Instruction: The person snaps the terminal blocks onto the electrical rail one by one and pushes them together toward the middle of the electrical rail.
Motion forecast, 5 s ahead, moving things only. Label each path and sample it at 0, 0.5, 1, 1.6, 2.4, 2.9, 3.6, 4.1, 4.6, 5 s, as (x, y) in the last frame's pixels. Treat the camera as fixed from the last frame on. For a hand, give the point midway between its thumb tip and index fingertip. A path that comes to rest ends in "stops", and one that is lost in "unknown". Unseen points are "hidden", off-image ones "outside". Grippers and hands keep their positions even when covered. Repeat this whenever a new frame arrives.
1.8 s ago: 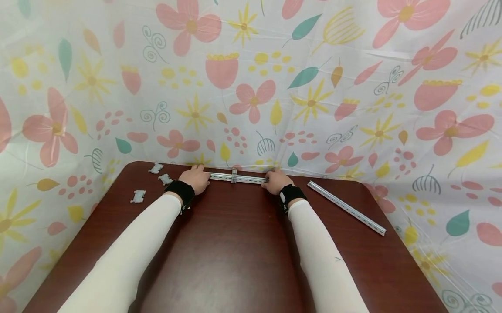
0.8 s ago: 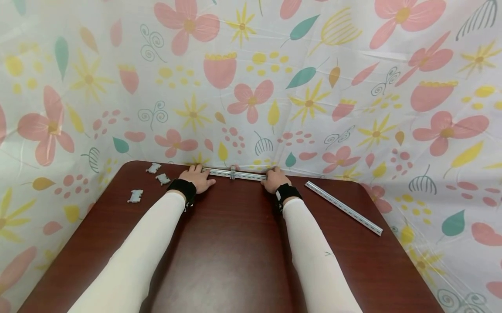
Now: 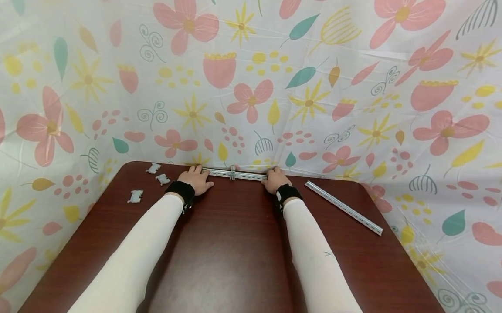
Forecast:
slotted metal rail: (343, 207) (343, 207) (343, 207) (343, 207) (343, 207) (342, 205) (342, 205) (331, 209) (310, 209) (295, 209)
left hand: (218, 177) (217, 175) (234, 178) (271, 194) (303, 211) (306, 212) (302, 213) (294, 207) (286, 203) (277, 208)
right hand: (272, 178) (273, 176) (280, 182) (311, 189) (358, 207) (365, 213) (365, 216) (356, 217) (337, 217) (325, 216)

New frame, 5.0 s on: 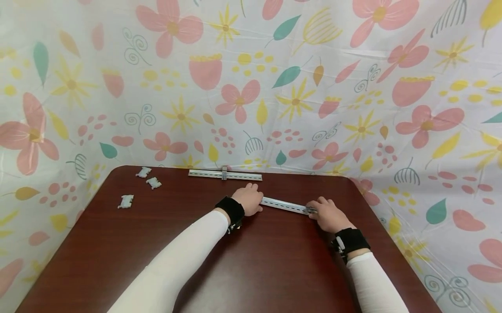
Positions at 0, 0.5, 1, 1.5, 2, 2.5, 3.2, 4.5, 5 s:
slotted metal rail: (286, 206) (266, 206) (245, 204) (229, 206) (221, 209) (217, 212) (219, 215) stops
left hand: (268, 206) (252, 205) (229, 205) (215, 207) (206, 210) (201, 215) (200, 217) (161, 191) (144, 200)
right hand: (316, 212) (299, 210) (277, 207) (260, 207) (253, 209) (250, 213) stops

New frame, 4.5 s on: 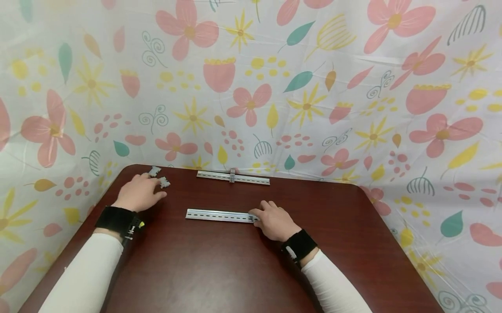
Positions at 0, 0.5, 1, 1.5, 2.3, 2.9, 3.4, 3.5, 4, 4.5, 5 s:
gray terminal block: hidden hidden (139, 197) (138, 199) (146, 198) (175, 193) (195, 195) (198, 196) (213, 199) (221, 197) (224, 199)
left hand: (170, 190) (153, 199) (149, 201) (145, 204) (149, 204) (181, 195) (200, 198) (204, 199) (220, 203) (228, 200) (232, 201)
right hand: (259, 219) (259, 219) (259, 219) (259, 219) (259, 219) (260, 219) (259, 218) (258, 218) (247, 212) (234, 200) (235, 201)

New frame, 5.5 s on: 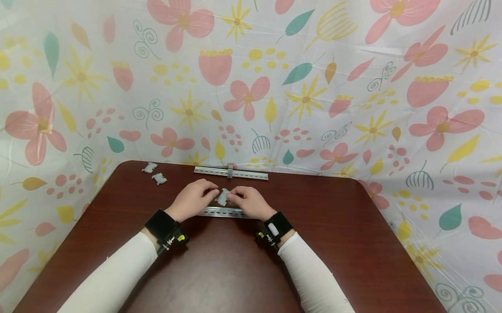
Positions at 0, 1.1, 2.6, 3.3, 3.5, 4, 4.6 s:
gray terminal block: (224, 197) (224, 199) (228, 205) (224, 206) (223, 208) stops
left hand: (226, 191) (228, 193) (221, 212) stops

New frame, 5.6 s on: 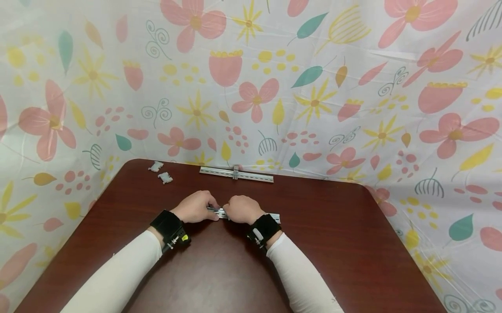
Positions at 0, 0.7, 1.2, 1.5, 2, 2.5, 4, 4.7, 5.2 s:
left hand: (226, 215) (226, 216) (226, 216) (226, 215) (226, 213) (207, 190) (173, 179) (174, 181) (175, 183)

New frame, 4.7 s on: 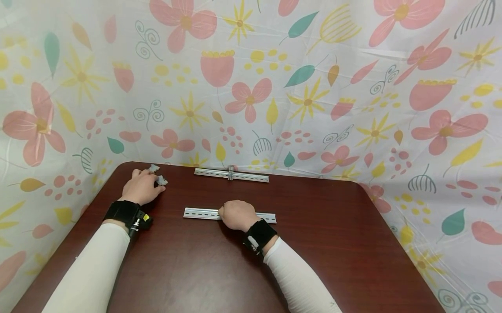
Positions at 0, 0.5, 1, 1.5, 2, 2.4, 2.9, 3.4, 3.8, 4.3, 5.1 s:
gray terminal block: (161, 181) (162, 183) (164, 185) (174, 183) (190, 182) (203, 185) (216, 189) (221, 192) (223, 193) (224, 195) (232, 192)
left hand: (168, 183) (169, 186) (170, 189) (180, 184) (196, 184) (209, 187) (222, 192) (226, 196) (228, 197) (229, 199) (221, 207)
right hand: (233, 218) (232, 218) (233, 216) (232, 216) (233, 209) (234, 203) (233, 192) (231, 194) (233, 196) (235, 196) (243, 193)

